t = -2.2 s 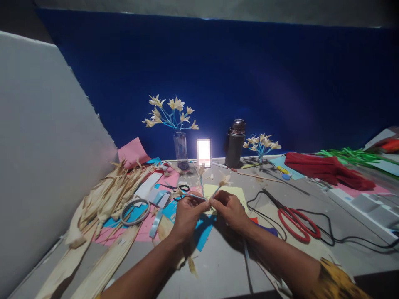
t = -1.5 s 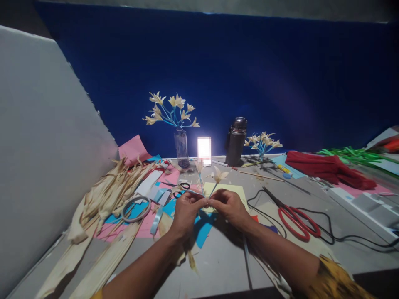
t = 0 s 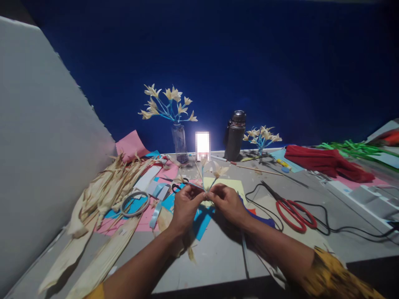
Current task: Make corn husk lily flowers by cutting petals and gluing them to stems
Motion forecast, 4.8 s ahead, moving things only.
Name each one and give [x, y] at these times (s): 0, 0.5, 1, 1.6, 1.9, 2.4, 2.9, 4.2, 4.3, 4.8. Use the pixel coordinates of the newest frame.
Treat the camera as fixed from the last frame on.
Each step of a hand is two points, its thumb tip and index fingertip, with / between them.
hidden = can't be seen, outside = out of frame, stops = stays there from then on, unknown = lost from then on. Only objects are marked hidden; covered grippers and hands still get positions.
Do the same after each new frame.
three-blossom corn husk lily sprig with blue stem: [206, 189] [207, 190] [210, 188] [208, 187] [209, 186] [208, 187] [211, 187] [216, 182] stops
left hand: [208, 193]/[204, 192] [209, 194]/[206, 195] [209, 191]/[208, 196] [209, 196]/[210, 199] [209, 195]/[210, 199] [212, 193]/[210, 197] [210, 196]/[212, 198] [211, 194]/[212, 194] [215, 199]/[213, 198] [218, 200]/[217, 203]
right hand: [208, 193]/[210, 198] [210, 192]/[211, 200] [211, 188]/[213, 197] [210, 189]/[212, 198] [210, 189]/[212, 197] [209, 188]/[210, 194] [209, 189]/[211, 193] [214, 186]/[218, 189] stops

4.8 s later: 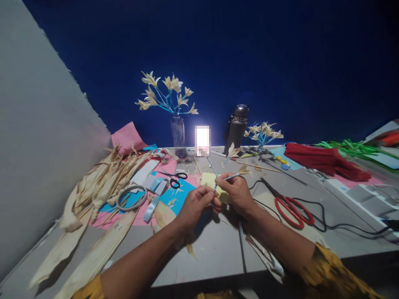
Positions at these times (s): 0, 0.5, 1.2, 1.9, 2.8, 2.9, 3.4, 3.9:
three-blossom corn husk lily sprig with blue stem: [218, 178] [219, 177] [215, 180] [209, 185] [209, 184] stops
left hand: [219, 196]/[217, 198] [216, 198]/[218, 204] [216, 198]/[217, 198] [211, 196]/[210, 201] [211, 195]/[211, 200] [212, 193]/[213, 198] stops
right hand: [215, 180]/[219, 184] [217, 183]/[220, 188] [214, 184]/[216, 188] [211, 187]/[211, 192] [213, 195]/[214, 195] [209, 192]/[210, 191] [214, 180]/[213, 189] [216, 178]/[211, 184]

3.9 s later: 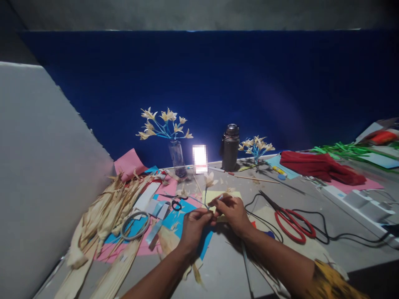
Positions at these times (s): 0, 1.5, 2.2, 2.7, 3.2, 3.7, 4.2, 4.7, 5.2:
three-blossom corn husk lily sprig with blue stem: [206, 205] [205, 204] [205, 204] [215, 192] [210, 208] [212, 203] [213, 202] [210, 207] [210, 205]
left hand: [214, 213]/[213, 216] [215, 213]/[212, 217] [213, 212]/[212, 217] [210, 211]/[213, 223] [216, 219]/[213, 219] [214, 218]/[213, 225] [214, 216]/[214, 221] [209, 210]/[207, 216] [210, 210]/[207, 208]
right hand: [214, 201]/[211, 206] [212, 204]/[212, 205] [208, 211]/[208, 209] [215, 196]/[218, 200] [209, 212]/[212, 212] [208, 212]/[215, 215] [209, 209]/[214, 216] [209, 217]/[215, 225] [212, 216]/[213, 222]

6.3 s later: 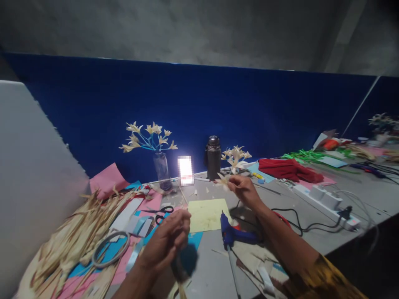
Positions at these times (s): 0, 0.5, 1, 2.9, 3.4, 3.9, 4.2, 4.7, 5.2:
three-blossom corn husk lily sprig with blue stem: [233, 178] [253, 163] [251, 167] [193, 193] [191, 196] [189, 198] [192, 192] [194, 192] [191, 194]
corn husk lily sprig with blue stem: [236, 159] [236, 159] [236, 159] hidden [230, 178] [227, 176] [226, 176] [239, 160] [236, 161]
right hand: [228, 182]/[230, 188] [249, 172]/[251, 177] [248, 174]/[249, 179] unknown

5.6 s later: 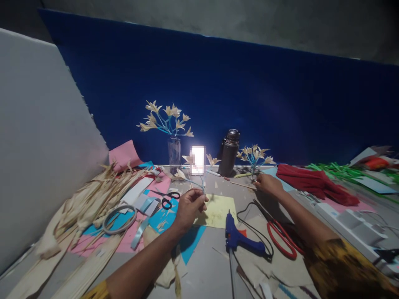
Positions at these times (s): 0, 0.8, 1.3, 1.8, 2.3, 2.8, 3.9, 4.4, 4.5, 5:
three-blossom corn husk lily sprig with blue stem: [203, 186] [220, 197] [238, 178] [241, 187] stops
left hand: [207, 195]/[203, 196] [222, 213]/[217, 215] [201, 230]/[203, 226] [143, 256]/[143, 264] [129, 279]/[127, 283] [148, 262]/[144, 265] [223, 198]/[222, 202] [165, 226]/[159, 238] [155, 231]/[149, 245] [131, 243]/[127, 251]
right hand: [253, 183]/[255, 186] [219, 194]/[222, 201] [237, 175]/[242, 181] [242, 182]/[242, 181] [251, 197]/[250, 199] [263, 190]/[259, 191] [272, 203]/[265, 201] [255, 219]/[256, 220] [257, 220]/[256, 222] [261, 222]/[260, 226]

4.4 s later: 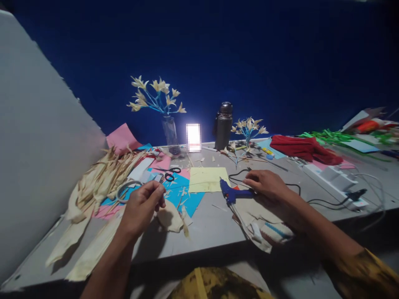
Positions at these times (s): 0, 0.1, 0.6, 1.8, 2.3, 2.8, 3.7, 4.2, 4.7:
left hand: [167, 187]/[163, 197] [159, 192]/[156, 203] [140, 203]/[139, 210] [145, 219]/[143, 234] [150, 226]/[148, 242] [138, 212]/[140, 221] [123, 223]/[135, 235] [200, 212]/[201, 235] [70, 204]/[78, 210]
right hand: [246, 181]/[247, 182] [248, 181]/[248, 183] [252, 183]/[251, 187] [197, 236]/[190, 235] [202, 238]/[201, 250] [207, 217]/[208, 231] [210, 206]/[209, 196] [182, 197]/[167, 200] [206, 202]/[205, 222]

